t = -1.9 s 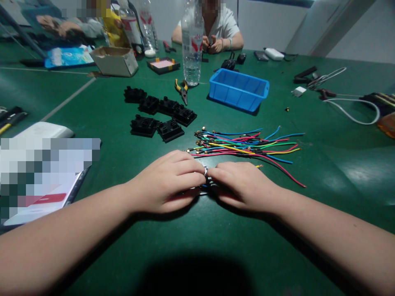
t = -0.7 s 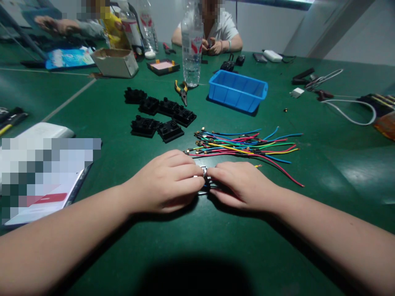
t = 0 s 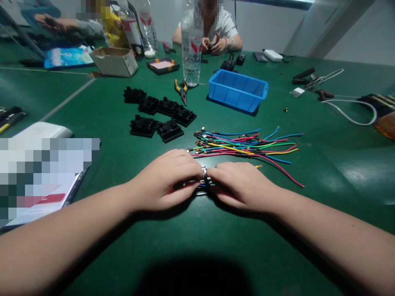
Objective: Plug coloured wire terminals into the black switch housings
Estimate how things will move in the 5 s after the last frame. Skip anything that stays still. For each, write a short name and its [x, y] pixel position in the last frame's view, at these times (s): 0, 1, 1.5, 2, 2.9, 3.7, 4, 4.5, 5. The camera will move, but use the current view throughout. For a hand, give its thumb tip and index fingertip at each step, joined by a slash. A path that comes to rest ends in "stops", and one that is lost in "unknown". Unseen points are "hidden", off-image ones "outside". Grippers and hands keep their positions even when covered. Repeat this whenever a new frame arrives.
black switch housing with attached wires: [203, 182] [194, 181] [195, 180] [193, 180] [194, 181] [194, 179] [196, 178] [198, 178] [196, 181]
yellow wire with terminal: [257, 167] [257, 167] [257, 167] [257, 166] [258, 168] [256, 167] [256, 167] [218, 175] [260, 166]
left hand: [196, 184]/[203, 185] [197, 182]/[201, 182] [197, 183]/[201, 182] [196, 183]/[200, 180] [197, 183]/[200, 181] [198, 183]/[201, 179] [198, 183]/[201, 179] [199, 184]/[201, 175] [203, 192]/[204, 170]

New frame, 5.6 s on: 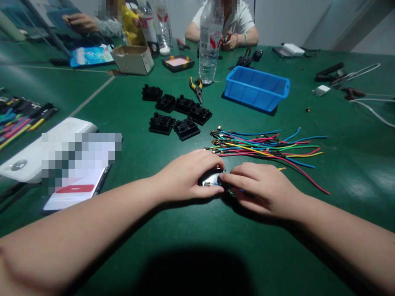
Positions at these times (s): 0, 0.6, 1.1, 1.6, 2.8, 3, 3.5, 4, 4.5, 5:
black switch housing with attached wires: [215, 180] [215, 179] [214, 179] [213, 179] [214, 179] [218, 177] [222, 187] [220, 192] [218, 184] [217, 184]
yellow wire with terminal: [280, 169] [281, 169] [282, 169] [281, 169] [246, 179] stops
left hand: [223, 191]/[223, 173] [223, 191]/[222, 173] [223, 189]/[223, 172] [224, 190]/[223, 173] [224, 191]/[223, 172] [230, 183]/[223, 171] [246, 167]/[223, 169] [230, 203]/[228, 181] [223, 196]/[228, 179] [223, 195]/[228, 178]
right hand: [234, 193]/[221, 183] [234, 191]/[223, 184] [234, 193]/[222, 185] [237, 195]/[221, 187] [244, 164]/[237, 157] [252, 160]/[243, 157] [245, 160]/[237, 154] [245, 157]/[239, 142] [242, 158]/[239, 151] [253, 148]/[246, 146]

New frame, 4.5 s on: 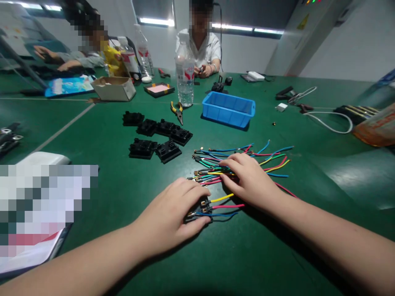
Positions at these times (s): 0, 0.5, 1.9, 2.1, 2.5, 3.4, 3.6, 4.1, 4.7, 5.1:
long red wire with terminal: [279, 186] [279, 186] [279, 186] [279, 186] [279, 186] [279, 186] [279, 186] [279, 186] [262, 190] [261, 161]
right hand: [223, 175]/[219, 168] [230, 165]/[224, 163] [229, 170]/[226, 169] [230, 167]/[225, 165] [234, 167]/[239, 173] [228, 175]/[225, 175] [227, 173]/[224, 174] [229, 171]/[221, 163] [277, 192]/[276, 197] [269, 162]/[268, 163]

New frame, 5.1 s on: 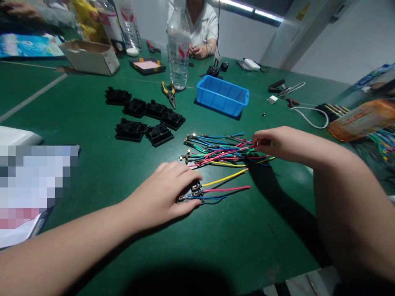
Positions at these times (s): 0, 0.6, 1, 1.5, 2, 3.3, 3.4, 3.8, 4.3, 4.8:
long red wire with terminal: [250, 148] [218, 156] [216, 150] [219, 149] [229, 147] [263, 130] [272, 136] [269, 140] [232, 145] [229, 149]
right hand: [256, 150]/[255, 151] [211, 160]/[209, 160] [217, 151]/[212, 153] [222, 151]/[219, 151] [227, 149]/[225, 150] [231, 143]/[219, 141] [231, 144]/[219, 141] [227, 145]/[218, 143] [227, 146]/[222, 147] [225, 149]/[223, 151]

